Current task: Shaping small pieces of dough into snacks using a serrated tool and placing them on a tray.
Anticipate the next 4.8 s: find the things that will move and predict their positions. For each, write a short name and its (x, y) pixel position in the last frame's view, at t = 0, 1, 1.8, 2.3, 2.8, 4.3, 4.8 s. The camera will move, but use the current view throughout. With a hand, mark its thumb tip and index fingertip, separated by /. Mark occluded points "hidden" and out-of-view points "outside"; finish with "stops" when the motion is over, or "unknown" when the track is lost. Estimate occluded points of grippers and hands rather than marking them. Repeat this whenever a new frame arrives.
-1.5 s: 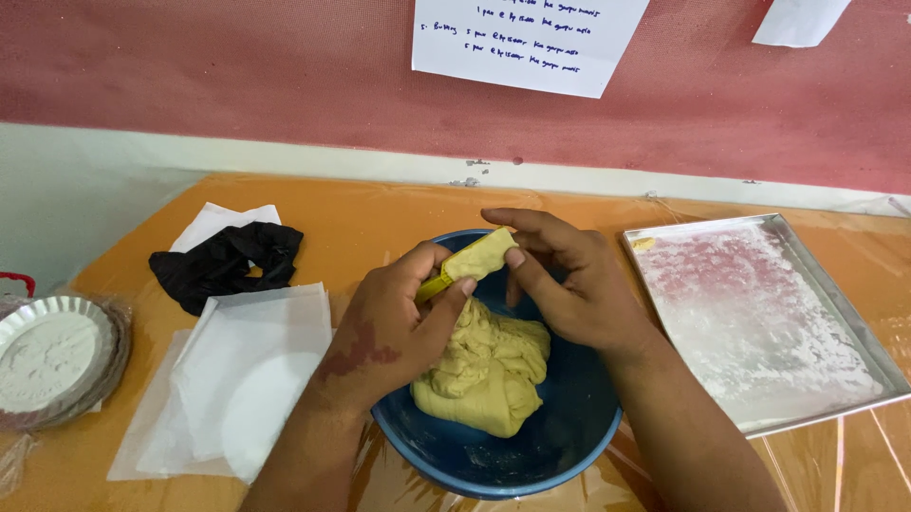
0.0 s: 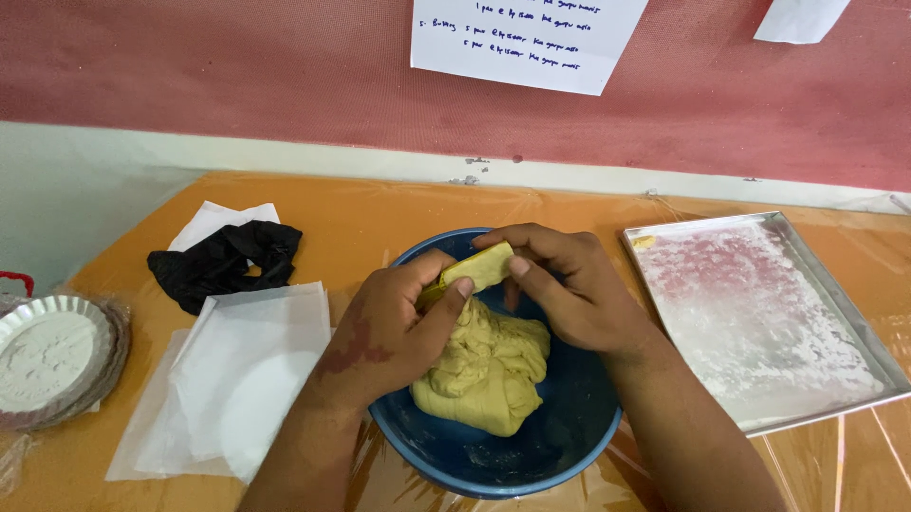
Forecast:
yellow ridged plastic paddle: (448, 280) (477, 275) (483, 280) (481, 279) (481, 281) (474, 274) (477, 274)
small piece of dough: (480, 267) (499, 248) (502, 250) (497, 249) (500, 251) (486, 239) (487, 237)
left hand: (464, 281)/(469, 304) (457, 293)/(484, 300) (475, 296)/(483, 306) (471, 295)/(481, 309) (471, 298)/(486, 302) (462, 301)/(482, 292) (470, 305)/(486, 288)
right hand: (519, 257)/(480, 243) (529, 234)/(511, 213) (504, 262)/(494, 232) (529, 241)/(496, 217) (545, 238)/(497, 224) (480, 295)/(484, 191) (481, 291)/(493, 185)

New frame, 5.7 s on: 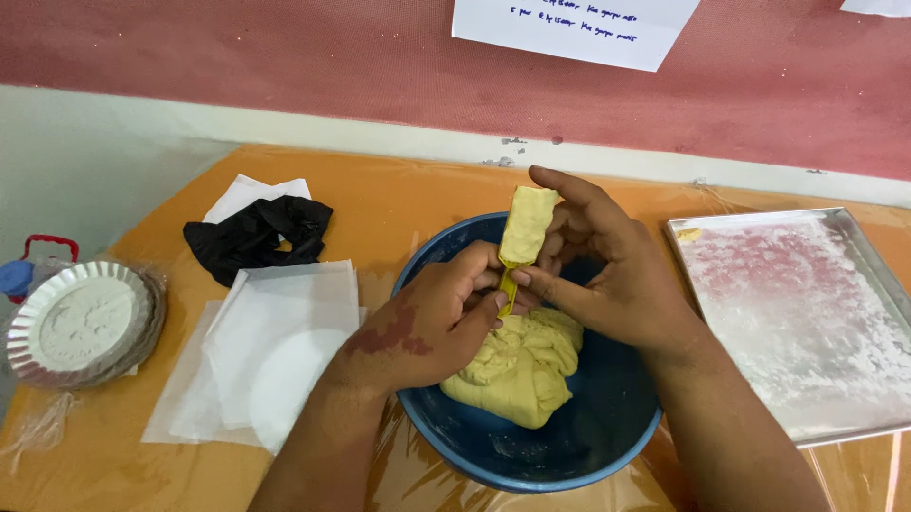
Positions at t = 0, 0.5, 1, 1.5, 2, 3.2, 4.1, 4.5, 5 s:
small piece of dough: (527, 225) (530, 225) (530, 224) (527, 225) (534, 229) (536, 232) (541, 236) (539, 235) (534, 231)
left hand: (505, 295)/(516, 291) (498, 296)/(528, 279) (504, 296)/(510, 296) (501, 293)/(529, 275) (498, 299)/(520, 293) (501, 304)/(532, 278) (504, 311)/(524, 293) (503, 309)/(525, 290) (510, 301)/(529, 276)
right hand: (516, 276)/(532, 173) (518, 274)/(538, 170) (518, 277)/(534, 174) (534, 258)/(534, 173) (517, 281)/(538, 169) (533, 262)/(544, 171) (536, 252)/(534, 178) (539, 245)/(533, 177) (534, 254)/(523, 179)

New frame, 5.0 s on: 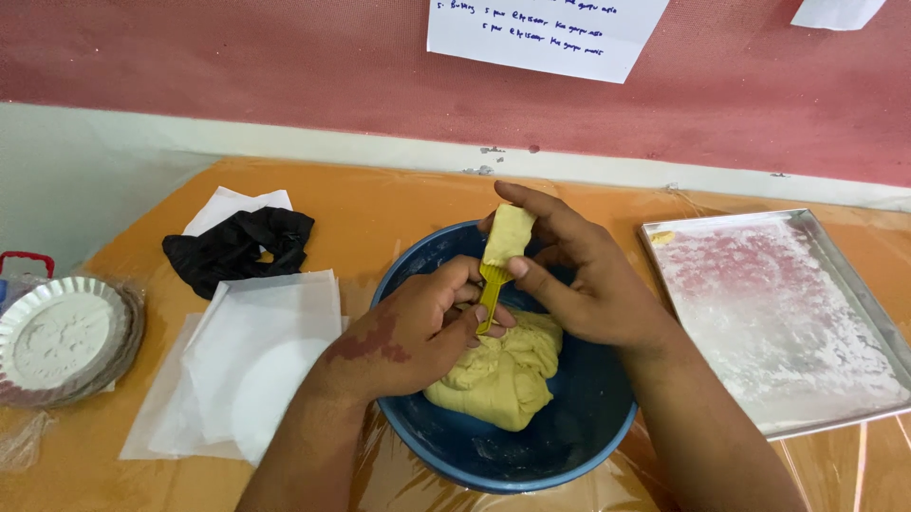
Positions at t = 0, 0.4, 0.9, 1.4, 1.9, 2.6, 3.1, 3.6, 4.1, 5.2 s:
yellow ridged plastic paddle: (495, 273) (493, 272) (493, 272) (498, 276) (500, 275) (501, 266) (502, 265) (503, 263) (510, 261) (512, 254)
small piece of dough: (508, 238) (507, 235) (508, 235) (517, 241) (521, 238) (516, 229) (521, 231) (522, 229) (527, 223) (539, 210)
left hand: (486, 306)/(506, 281) (490, 310)/(506, 286) (486, 312)/(506, 287) (484, 311)/(505, 302) (480, 314)/(503, 303) (482, 307)/(498, 299) (478, 311)/(502, 297) (478, 312)/(501, 299) (478, 313)/(499, 298) (478, 312)/(499, 290)
right hand: (508, 260)/(496, 188) (505, 271)/(501, 181) (502, 268)/(497, 183) (501, 270)/(501, 193) (507, 260)/(499, 199) (511, 256)/(501, 195) (510, 256)/(506, 199) (516, 254)/(514, 200) (534, 229)/(546, 193) (535, 223)/(536, 197)

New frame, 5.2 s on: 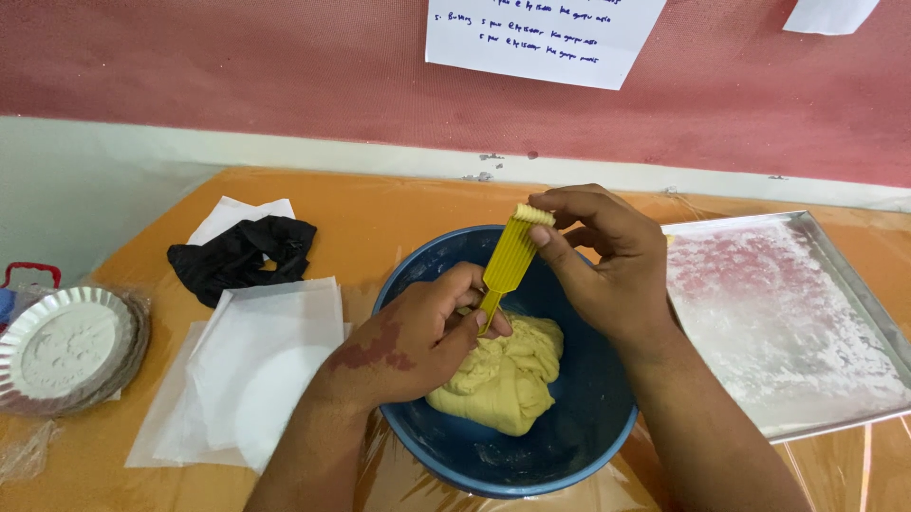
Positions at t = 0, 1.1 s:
right hand: (532, 227)/(533, 202) (697, 234)/(700, 236)

